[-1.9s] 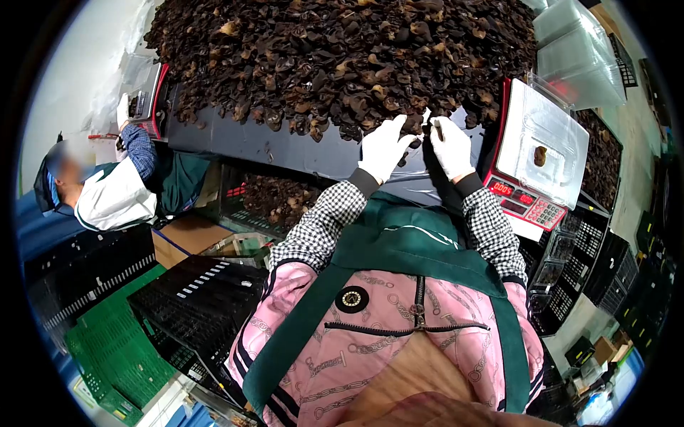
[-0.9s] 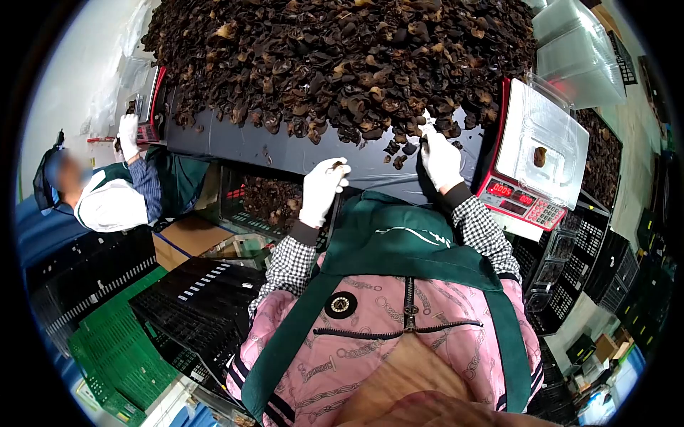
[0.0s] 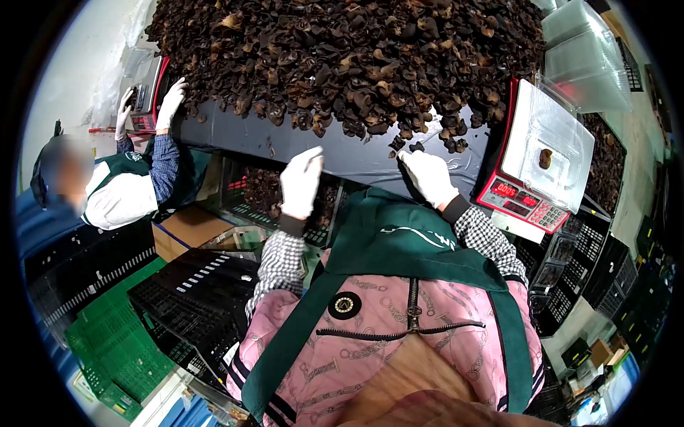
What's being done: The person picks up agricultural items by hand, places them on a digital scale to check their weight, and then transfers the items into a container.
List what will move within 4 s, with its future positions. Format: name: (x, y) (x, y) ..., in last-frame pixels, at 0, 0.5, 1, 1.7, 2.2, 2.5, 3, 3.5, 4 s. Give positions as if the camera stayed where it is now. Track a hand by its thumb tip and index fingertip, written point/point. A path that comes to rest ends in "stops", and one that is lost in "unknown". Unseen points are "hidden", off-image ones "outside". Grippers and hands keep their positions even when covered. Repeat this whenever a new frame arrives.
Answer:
handful of dark wood ear mushrooms: (406, 152) (434, 169) (442, 172) (436, 179) (444, 187) (452, 196) (446, 203) (458, 194) (454, 189)
left hand: (321, 161)/(317, 148) (337, 171)/(343, 164) (420, 157)/(429, 147) (436, 152)/(445, 141) (457, 164)/(461, 155) (466, 133)/(474, 128) (460, 153)/(471, 144) (464, 166)/(473, 153) (458, 128)/(467, 118)
right hand: (408, 164)/(403, 155) (447, 166)/(440, 162) (452, 168)/(445, 166) (446, 160)/(429, 159) (468, 169)/(447, 168) (462, 174)/(443, 171) (449, 183)/(439, 185) (464, 185)/(455, 161) (462, 170)/(452, 161)

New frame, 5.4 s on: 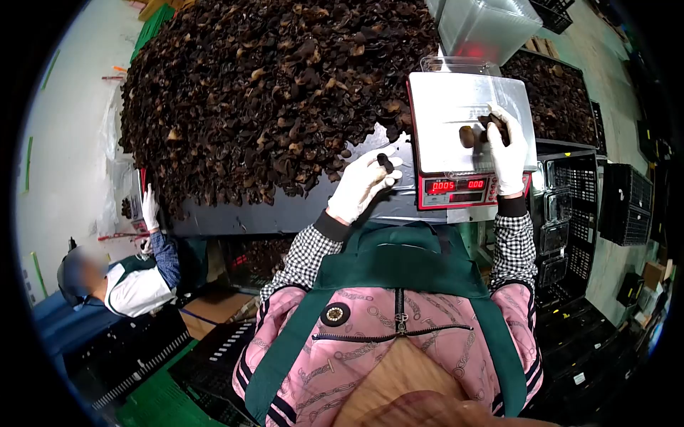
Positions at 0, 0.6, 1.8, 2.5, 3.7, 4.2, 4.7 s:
handful of dark wood ear mushrooms: (493, 129) (484, 141) stops
handful of dark wood ear mushrooms: hidden hidden (391, 191) (393, 198) (387, 206) (393, 211) (392, 214)
left hand: (385, 166)/(390, 152) (443, 152)/(446, 143) (374, 186)/(378, 172) (375, 174)/(376, 165) (361, 152)/(366, 137) (373, 184)/(375, 173) (380, 167)/(383, 155)
right hand: (491, 124)/(494, 109) (505, 127)/(496, 121) (387, 182)/(381, 171) (386, 177)/(379, 179) (381, 195)/(373, 186) (386, 190)/(377, 185) (388, 208)/(379, 202)

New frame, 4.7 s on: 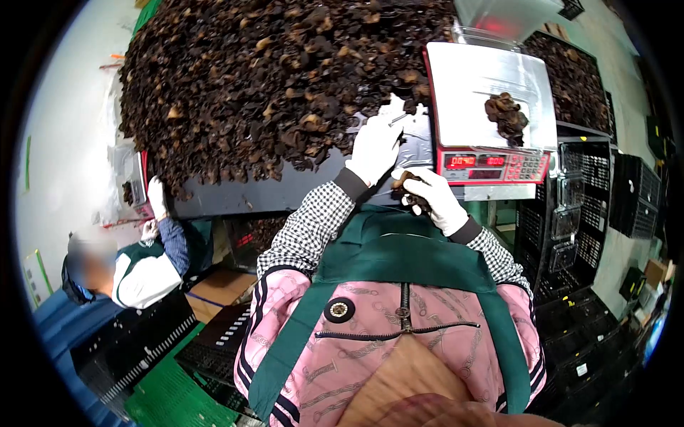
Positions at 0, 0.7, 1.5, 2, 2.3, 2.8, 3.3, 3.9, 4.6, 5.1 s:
handful of dark wood ear mushrooms: (410, 190) (513, 114) (501, 117) (501, 117) (501, 117) (501, 117) (501, 117) (501, 117) (501, 117) hidden
handful of dark wood ear mushrooms: hidden (371, 149) (370, 164) (400, 177) (407, 182) (402, 183) (413, 193) (415, 201) (418, 200) (525, 120)
left hand: (397, 140)/(400, 127) (504, 142)/(506, 98) (364, 167)/(359, 156) (376, 167)/(372, 153) (365, 163)/(364, 143) (391, 176)/(386, 159) (351, 148)/(351, 142) (380, 161)/(378, 145) (366, 157)/(363, 146) (508, 136)/(513, 109)
right hand: (408, 183)/(398, 176) (512, 112)/(516, 95) (382, 162)/(375, 153) (397, 152)/(382, 167) (395, 164)/(386, 163) (391, 161)/(384, 158) (399, 176)/(399, 179) (399, 184)/(400, 190) (401, 188)/(400, 191) (533, 106)/(537, 95)

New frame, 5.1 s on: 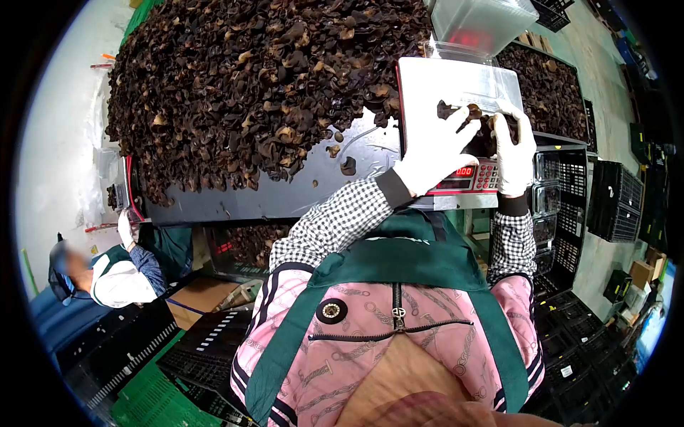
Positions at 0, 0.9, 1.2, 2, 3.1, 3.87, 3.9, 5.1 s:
handful of dark wood ear mushrooms: (486, 130) (456, 123) (459, 121) (457, 121) (458, 122) stops
left hand: (470, 147)/(475, 120) (451, 108)/(454, 97) (421, 127)/(422, 116) (441, 108)/(439, 99) (434, 112)/(439, 107) (343, 140)/(341, 135) (339, 142)/(338, 137) (351, 159)/(349, 155)
right hand: (497, 116)/(502, 106) (457, 120)/(460, 103) (465, 119)/(465, 105) (473, 115)/(470, 104) (466, 114)/(461, 107) (457, 132)/(452, 115) (460, 135)/(454, 118) (482, 137)/(493, 113)

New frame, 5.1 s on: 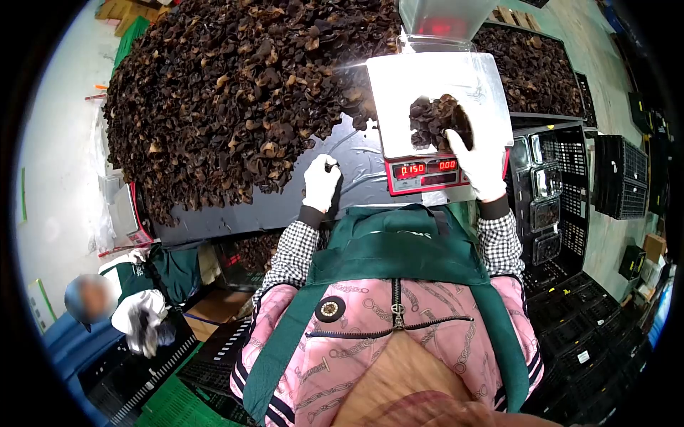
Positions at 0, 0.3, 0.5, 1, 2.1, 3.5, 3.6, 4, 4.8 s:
small brown wood ear mushroom: hidden hidden hidden hidden hidden hidden hidden (260, 163) (365, 160)
left hand: (334, 166)/(332, 162) (412, 146)/(410, 131) (431, 145)/(434, 130) (422, 125)/(422, 101) (439, 128)/(442, 101) (287, 184)/(283, 177) (278, 181)/(274, 175) (256, 170)/(252, 162) (359, 168)/(361, 157)
right hand: (455, 130)/(463, 103) (468, 116)/(466, 106) (458, 120)/(455, 105) (438, 129)/(438, 113) (447, 125)/(448, 116) (307, 203)/(297, 199) (315, 188)/(311, 185) (329, 200)/(325, 192) (405, 166)/(400, 151)

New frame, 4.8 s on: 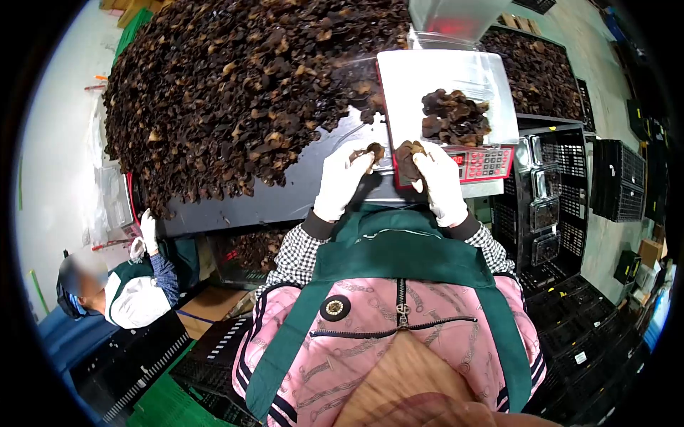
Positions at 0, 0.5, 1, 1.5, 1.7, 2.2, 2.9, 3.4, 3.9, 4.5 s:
large brown wood ear mushroom: (408, 161) (493, 128) (483, 125) stops
small brown wood ear mushroom: (374, 152) (435, 99) (433, 100) (433, 100) (433, 100) (433, 100) (433, 100) (433, 100) hidden hidden
dark wood ear mushroom piece: hidden hidden hidden hidden hidden hidden (344, 87) (371, 95) (443, 103) (446, 115)
left hand: (369, 158)/(371, 147) (443, 129)/(448, 110) (409, 124)/(408, 115) (388, 129)/(389, 118) (392, 124)/(393, 111) (398, 90)/(394, 78) (353, 100)/(354, 91) (365, 95)/(369, 90) (454, 111)/(457, 89) (423, 39)/(396, 24)
right hand: (416, 157)/(411, 143) (501, 136)/(503, 123) (488, 128)/(492, 114) (496, 135)/(502, 122) (496, 137)/(503, 124) (490, 137)/(497, 127) (500, 137)/(501, 125) (512, 144)/(515, 137) (519, 151)/(523, 143) (513, 155)/(518, 144)

